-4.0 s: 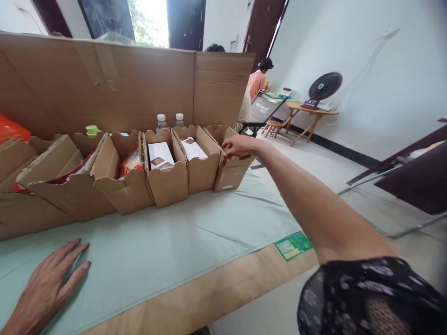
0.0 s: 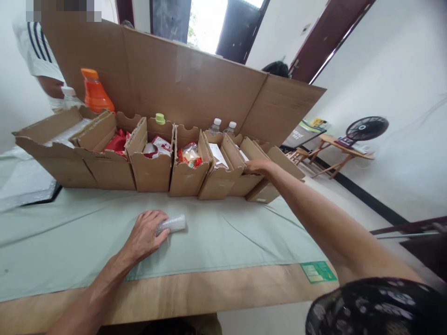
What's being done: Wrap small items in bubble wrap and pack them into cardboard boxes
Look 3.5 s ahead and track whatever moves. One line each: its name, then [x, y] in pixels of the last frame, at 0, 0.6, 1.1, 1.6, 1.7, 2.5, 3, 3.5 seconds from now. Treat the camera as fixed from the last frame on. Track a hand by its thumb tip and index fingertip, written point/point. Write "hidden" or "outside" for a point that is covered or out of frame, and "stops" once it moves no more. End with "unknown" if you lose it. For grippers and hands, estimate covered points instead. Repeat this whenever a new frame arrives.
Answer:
bunch of bubble wrap pieces: [172, 224] [195, 255] [166, 227] [167, 227] [166, 227] [153, 221] [147, 245] [128, 218]
left hand: [164, 228]/[168, 222] [180, 245]/[185, 243] [158, 233]/[165, 210] [160, 231]/[161, 215] [157, 234]/[163, 223] [147, 230]/[143, 196] [139, 246]/[146, 221] [123, 226]/[113, 193]

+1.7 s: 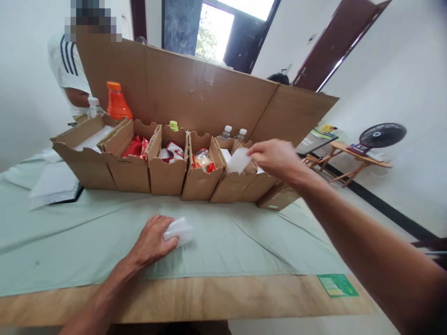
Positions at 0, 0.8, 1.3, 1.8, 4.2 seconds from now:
bunch of bubble wrap pieces: [179, 232] [167, 225] [165, 248] [143, 222] [127, 224]
left hand: [171, 238]/[176, 228] [161, 234]/[158, 201] [157, 249]/[163, 225] [138, 229]/[129, 196] [121, 235]/[119, 212]
right hand: [253, 160]/[244, 162] [202, 170]/[195, 172] [198, 164]/[200, 167] [169, 148]/[164, 148] [133, 153]/[133, 153]

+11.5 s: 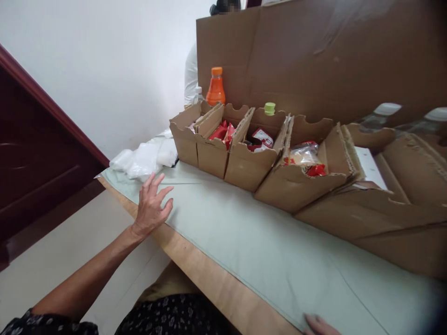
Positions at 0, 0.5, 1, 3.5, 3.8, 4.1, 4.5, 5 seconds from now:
long bubble wrap sheet: hidden hidden [209, 211] hidden [234, 243] [237, 251] stops
left hand: [169, 197]/[173, 190] [166, 160]/[170, 155] [196, 194]/[204, 197] unknown

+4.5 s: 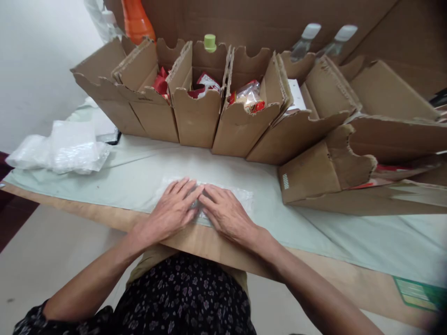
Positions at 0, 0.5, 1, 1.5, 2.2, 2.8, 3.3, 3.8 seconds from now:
long bubble wrap sheet: [204, 200] [206, 202] [214, 210] [231, 207] [225, 205] [225, 209] [227, 215] [232, 211]
left hand: [190, 204]/[199, 188] [173, 186]/[176, 177] [201, 166]/[210, 154] [227, 278]/[230, 231] [211, 228]/[216, 212] [215, 238]/[224, 223] [217, 230]/[223, 216] [211, 221]/[208, 204]
right hand: [210, 207]/[200, 198] [250, 198]/[243, 188] [230, 250]/[229, 218] [254, 240]/[256, 217] [245, 232]/[256, 208] [237, 234]/[228, 231] [240, 229]/[232, 224] [242, 218]/[234, 212]

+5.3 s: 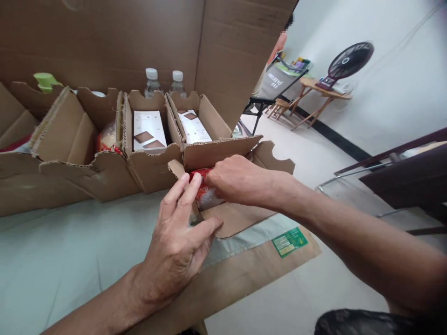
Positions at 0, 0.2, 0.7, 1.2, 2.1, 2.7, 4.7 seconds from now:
cardboard box with red and pink snack packets: [234, 191] [233, 185] [232, 186] [193, 257] [208, 235] [261, 182] [229, 136]
cardboard box with white carton: [199, 123] [199, 123] [199, 123] [199, 123] [199, 123] [199, 123] [295, 308]
long bubble wrap sheet: hidden [210, 199] [187, 233] [160, 274] [160, 274] hidden hidden
left hand: [203, 222]/[220, 223] [207, 221]/[219, 222] [192, 234]/[169, 193] [142, 325]/[133, 285] outside/[151, 304] [199, 262]/[213, 247] [199, 274]/[192, 215]

